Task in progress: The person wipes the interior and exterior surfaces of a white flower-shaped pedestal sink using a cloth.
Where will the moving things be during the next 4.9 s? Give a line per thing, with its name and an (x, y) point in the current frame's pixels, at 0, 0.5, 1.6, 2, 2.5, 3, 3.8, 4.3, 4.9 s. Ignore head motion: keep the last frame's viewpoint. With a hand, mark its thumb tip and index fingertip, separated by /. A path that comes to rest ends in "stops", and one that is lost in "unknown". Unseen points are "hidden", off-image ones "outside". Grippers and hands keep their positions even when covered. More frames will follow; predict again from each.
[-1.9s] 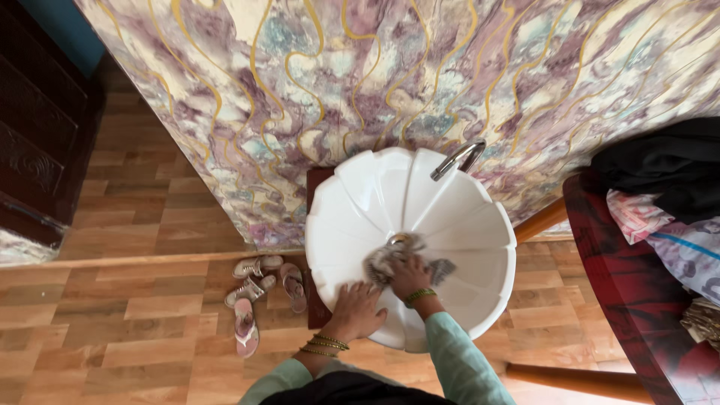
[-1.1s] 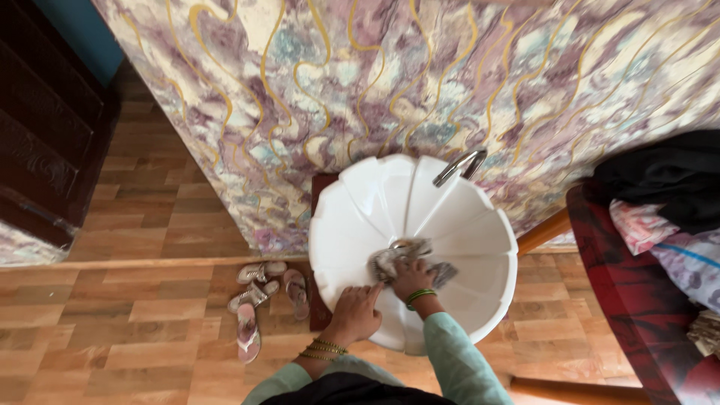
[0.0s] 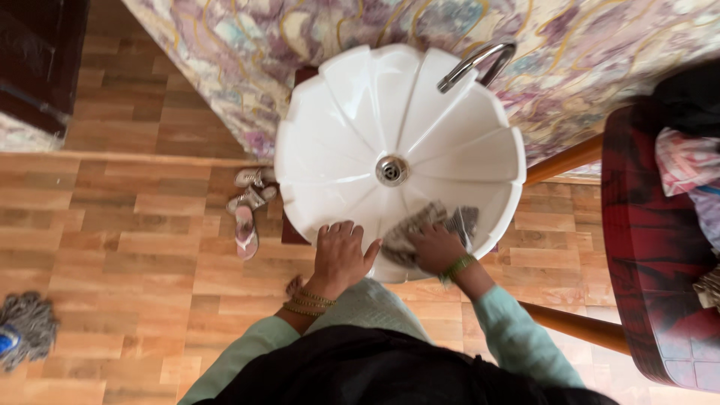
grey striped cloth: (428, 231) (444, 192) (413, 227) (410, 209) (411, 217) (424, 240) (408, 250) (416, 230) (436, 169)
left hand: (379, 240)/(357, 236) (379, 240)/(361, 234) (378, 249)/(365, 243) (377, 247)/(364, 245) (378, 250)/(364, 243) (382, 247)/(369, 244) (366, 263)/(354, 232) (374, 260)/(356, 252) (389, 255)/(374, 243)
right hand: (416, 252)/(406, 233) (419, 211)/(420, 190) (393, 249)/(388, 230) (389, 221)/(389, 206) (386, 229)/(386, 215) (401, 257)/(400, 245) (374, 265)/(377, 244) (401, 256)/(392, 231) (428, 194)/(416, 174)

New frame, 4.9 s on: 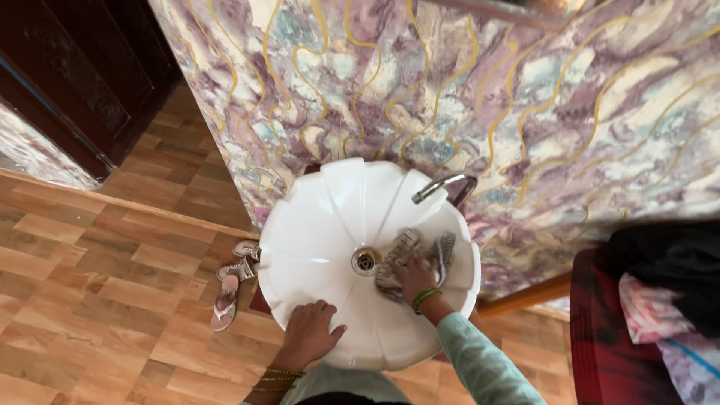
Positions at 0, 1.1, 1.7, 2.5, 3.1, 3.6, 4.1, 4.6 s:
grey striped cloth: (412, 260) (363, 312) (343, 312) (320, 301) (324, 279) (333, 254) (327, 302) (355, 287)
left hand: (344, 328)/(334, 313) (352, 340)/(347, 317) (327, 334)/(327, 315) (300, 323)/(302, 309) (304, 296)/(306, 293) (316, 278)/(321, 262) (303, 329)/(312, 309) (344, 314)/(348, 292)
right hand: (401, 282)/(394, 260) (368, 342)/(356, 320) (352, 348)/(342, 322) (322, 338)/(317, 308) (314, 310)/(312, 295) (314, 287)/(320, 265) (317, 333)/(325, 314) (348, 313)/(354, 291)

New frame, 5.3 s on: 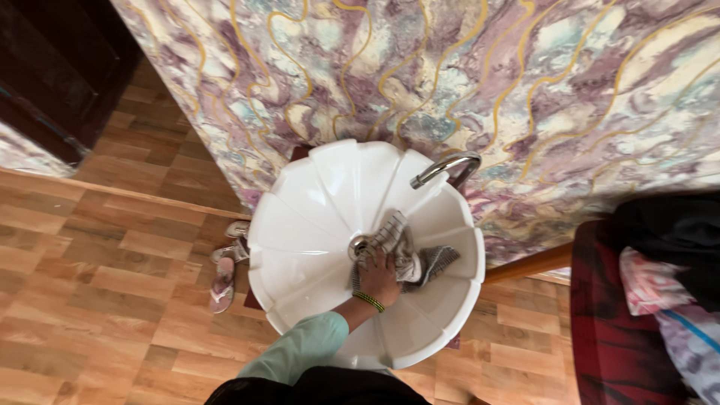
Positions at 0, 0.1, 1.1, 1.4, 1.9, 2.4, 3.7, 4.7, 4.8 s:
grey striped cloth: (399, 256) (409, 275) (460, 295) (427, 259) (438, 250) (439, 195) (457, 209) (455, 220) (455, 223)
left hand: (400, 288)/(387, 254) (410, 304)/(404, 271) (456, 327)/(448, 308) (423, 291)/(413, 265) (431, 286)/(427, 262) (445, 225)/(441, 200) (460, 226)/(463, 205) (455, 241)/(454, 216) (452, 244)/(448, 221)
right hand: (397, 277)/(395, 254) (396, 275)/(394, 253) (442, 304)/(434, 285) (432, 291)/(423, 270) (431, 279)/(428, 268) (460, 220)/(449, 201) (477, 225)/(470, 209) (465, 232)/(465, 214) (466, 232)/(460, 218)

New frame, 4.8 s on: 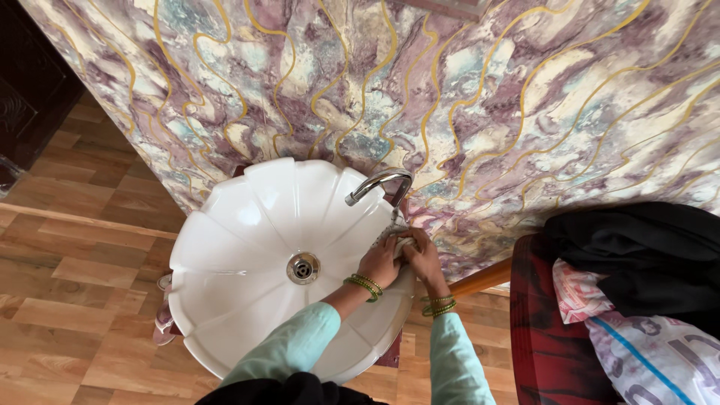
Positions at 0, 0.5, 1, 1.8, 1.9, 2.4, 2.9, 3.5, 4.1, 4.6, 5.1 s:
grey striped cloth: (398, 240) (401, 273) (391, 265) (394, 259) (395, 274) (387, 268) (397, 294) (395, 298) (389, 306) (375, 345) (381, 325)
left hand: (397, 261)/(393, 238) (393, 294)/(388, 257) (397, 276)/(386, 241) (394, 280)/(377, 249) (393, 287)/(384, 263) (379, 289)/(374, 261) (384, 309)/(380, 280) (381, 315)/(378, 289) (378, 318)/(376, 293) (359, 351)/(355, 330) (363, 334)/(360, 316)
right hand: (407, 249)/(403, 235) (403, 287)/(406, 262) (405, 261)/(410, 252) (411, 256)/(410, 240) (414, 270)/(415, 252) (407, 267)/(407, 246) (407, 307)/(415, 288) (412, 312)/(418, 296) (404, 321)/(412, 307) (391, 361)/(396, 348) (398, 339)/(402, 326)

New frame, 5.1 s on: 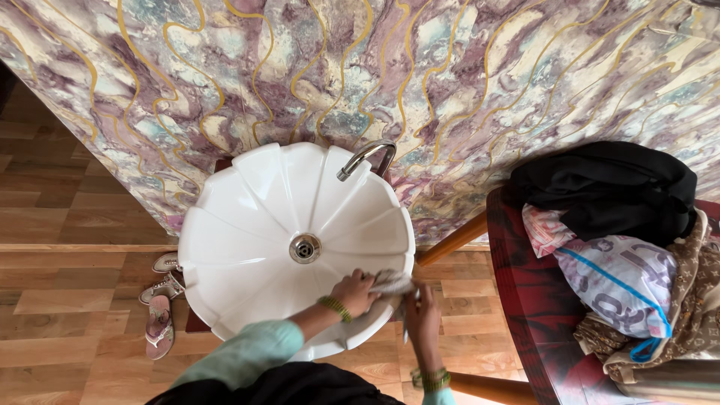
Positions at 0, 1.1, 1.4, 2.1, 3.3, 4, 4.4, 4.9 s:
grey striped cloth: (393, 285) (394, 294) (397, 265) (398, 268) (394, 293) (396, 280) (398, 278) (394, 290)
left hand: (379, 296)/(371, 282) (378, 300)/(372, 287) (381, 277)/(376, 265) (381, 278)/(376, 267) (377, 302)/(371, 291) (379, 290)/(373, 281) (381, 287)/(376, 275) (375, 298)/(370, 285)
right hand: (411, 293)/(411, 281) (412, 303)/(411, 295) (417, 275)/(419, 261) (418, 279)/(420, 269) (412, 302)/(414, 293) (415, 287)/(416, 279) (416, 287)/(419, 279) (412, 297)/(413, 292)

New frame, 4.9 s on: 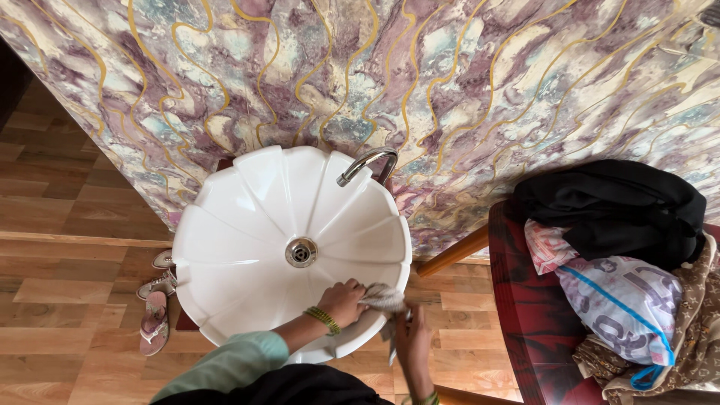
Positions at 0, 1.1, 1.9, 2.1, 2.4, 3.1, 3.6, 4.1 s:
grey striped cloth: (385, 300) (387, 293) (376, 321) (379, 311) (374, 314) (367, 318) (355, 322) (342, 335)
left hand: (365, 307)/(361, 294) (367, 299)/(365, 286) (357, 328)/(354, 311) (360, 314)/(358, 301) (354, 319)/(353, 306) (348, 314)/(350, 306) (335, 321)/(337, 307) (321, 337)/(319, 321)
right hand: (403, 309)/(404, 304) (404, 305)/(407, 300) (390, 336)/(395, 328) (393, 324)/(399, 319) (386, 329)/(394, 323) (379, 337)/(387, 329) (366, 341)/(373, 333) (354, 351)/(364, 343)

